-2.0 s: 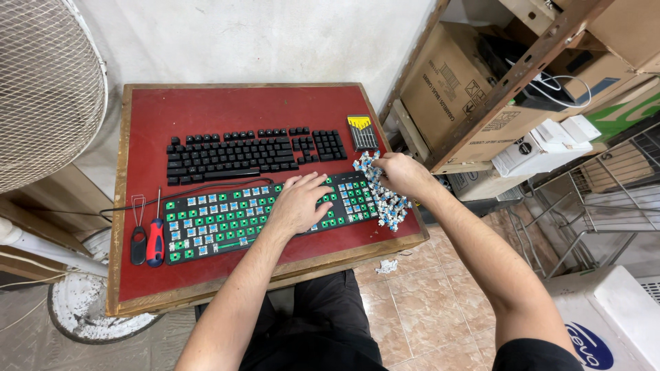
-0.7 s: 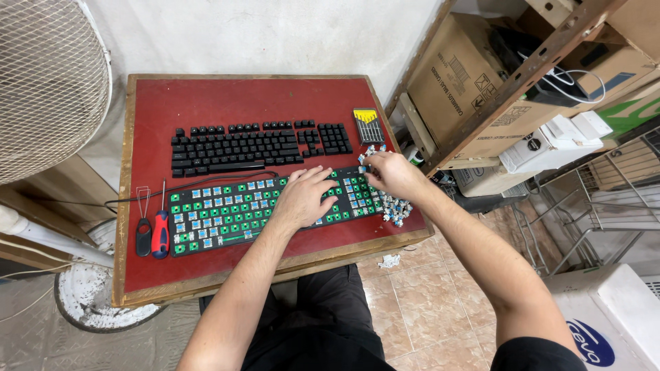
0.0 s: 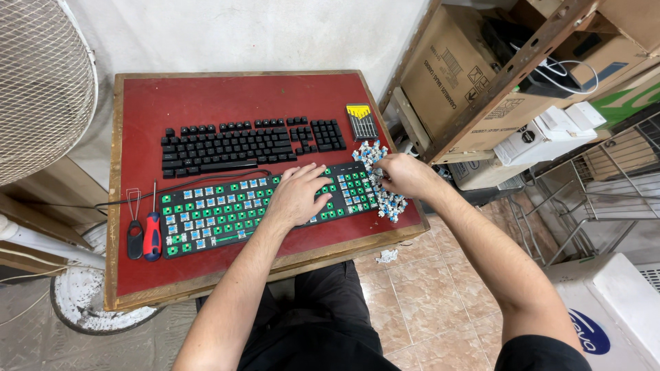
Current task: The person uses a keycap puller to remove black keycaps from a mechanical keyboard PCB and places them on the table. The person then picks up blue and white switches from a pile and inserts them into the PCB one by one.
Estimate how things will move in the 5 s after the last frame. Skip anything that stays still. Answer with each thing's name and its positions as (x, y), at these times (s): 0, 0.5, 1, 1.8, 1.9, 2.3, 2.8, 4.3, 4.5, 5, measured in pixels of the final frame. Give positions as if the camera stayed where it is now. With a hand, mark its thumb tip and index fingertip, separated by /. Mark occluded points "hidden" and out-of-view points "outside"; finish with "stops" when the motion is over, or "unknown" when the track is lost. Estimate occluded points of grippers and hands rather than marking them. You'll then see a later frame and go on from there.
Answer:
blue and white switch: hidden hidden hidden hidden hidden (343, 176) (366, 168) hidden hidden hidden
right hand: (382, 181)/(378, 169) (382, 173)/(378, 161) (380, 175)/(375, 166) (366, 183)/(361, 171) (359, 184)/(354, 172) (348, 181)/(345, 172) (367, 172)/(362, 164) (351, 188)/(348, 177) stops

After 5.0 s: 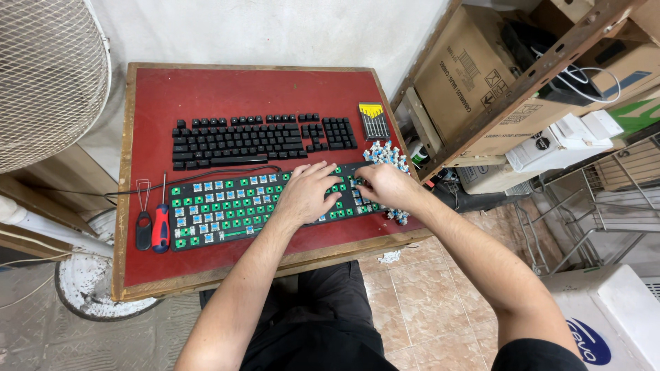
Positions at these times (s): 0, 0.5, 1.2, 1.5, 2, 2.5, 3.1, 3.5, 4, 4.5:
right hand: (359, 185)/(357, 176) (360, 187)/(357, 175) (399, 186)/(396, 174) (365, 194)/(363, 182) (363, 198)/(360, 186) (401, 188)/(399, 175) (402, 178)/(398, 165) (383, 191)/(378, 181) (371, 207)/(373, 198) (403, 188)/(401, 176)

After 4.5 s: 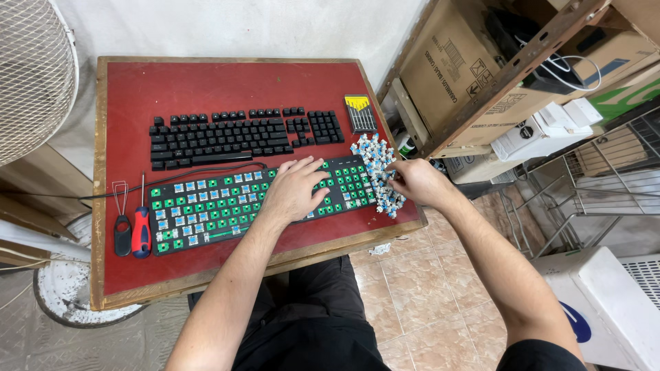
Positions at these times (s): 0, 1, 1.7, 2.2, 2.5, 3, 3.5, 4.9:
blue and white switch: hidden hidden hidden hidden (297, 174) (303, 173) (374, 146) hidden
left hand: (328, 190)/(328, 176) (327, 190)/(327, 176) (328, 186)/(327, 174) (276, 187)/(276, 175) stops
right hand: (391, 182)/(388, 169) (356, 196)/(354, 184) (385, 173)/(383, 158) (304, 184)/(300, 168) (298, 183)/(298, 172) (306, 178)/(301, 164) (372, 155)/(371, 145) (370, 148)/(370, 138)

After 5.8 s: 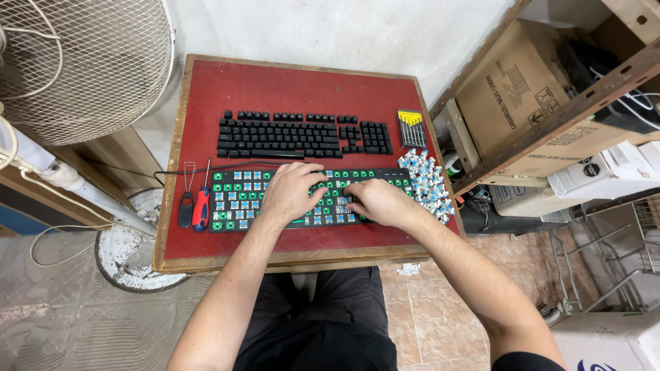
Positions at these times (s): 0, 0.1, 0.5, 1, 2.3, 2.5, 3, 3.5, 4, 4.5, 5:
blue and white switch: (348, 200) (348, 200) (361, 189) (435, 171) hidden hidden hidden hidden hidden hidden hidden
blue and white switch: hidden hidden hidden hidden (373, 193) (417, 176) hidden hidden hidden hidden hidden
blue and white switch: hidden hidden hidden hidden (351, 219) (351, 219) (351, 219) (352, 216) (407, 185) (421, 177) hidden
right hand: (348, 208)/(348, 193) (348, 206)/(348, 193) (363, 198)/(362, 182) (432, 177)/(433, 167) (375, 201)/(373, 187) (418, 181)/(418, 170) (396, 188)/(397, 174) (354, 223)/(353, 210) (408, 190)/(410, 179) (417, 184)/(419, 170) (345, 224)/(343, 208)

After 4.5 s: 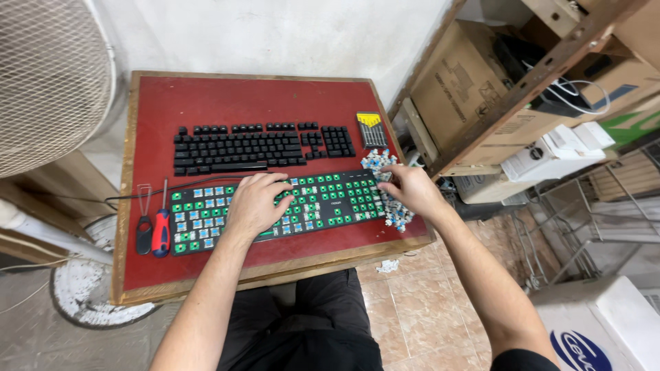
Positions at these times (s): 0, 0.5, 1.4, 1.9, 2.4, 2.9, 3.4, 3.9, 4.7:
blue and white switch: (294, 181) (294, 181) (294, 181) (294, 181) (294, 181) (337, 164) (383, 160) hidden hidden
left hand: (290, 197)/(290, 189) (290, 197)/(290, 188) (291, 198)/(291, 190) (290, 196)/(291, 187) (288, 196)/(289, 189) (289, 196)/(291, 191) (290, 196)/(291, 191) (260, 167)/(271, 161) (273, 175)/(277, 168)
right hand: (380, 184)/(381, 170) (313, 230)/(311, 215) (381, 172)/(385, 162) (324, 187)/(323, 173) (300, 187)/(297, 175) (339, 173)/(339, 161) (380, 168)/(384, 156) (283, 193)/(281, 176) (296, 181)/(294, 168)

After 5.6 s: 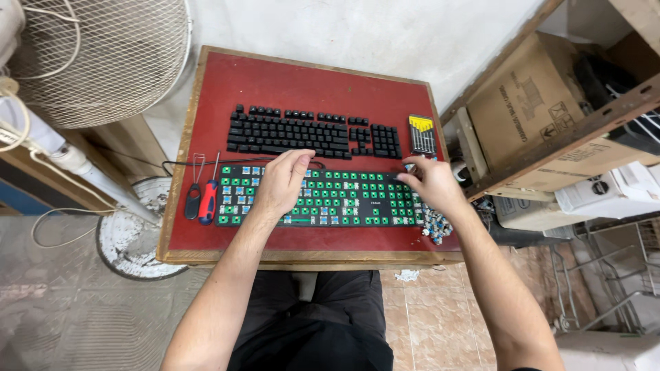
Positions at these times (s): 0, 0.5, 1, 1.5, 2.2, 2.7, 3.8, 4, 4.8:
blue and white switch: hidden (313, 172) (307, 172) (355, 176) (441, 173) hidden hidden hidden hidden
left hand: (304, 155)/(314, 153) (287, 159)/(295, 160) (290, 161)/(295, 162) (293, 164)/(298, 166) (296, 166)/(299, 170) (317, 179)/(313, 160) (284, 174)/(277, 165) (281, 173)/(278, 166) (291, 165)/(289, 158)
right hand: (401, 179)/(404, 163) (309, 182)/(309, 165) (310, 178)/(308, 167) (355, 184)/(357, 172) (440, 181)/(443, 167) (349, 168)/(345, 160) (350, 158)/(349, 156) stops

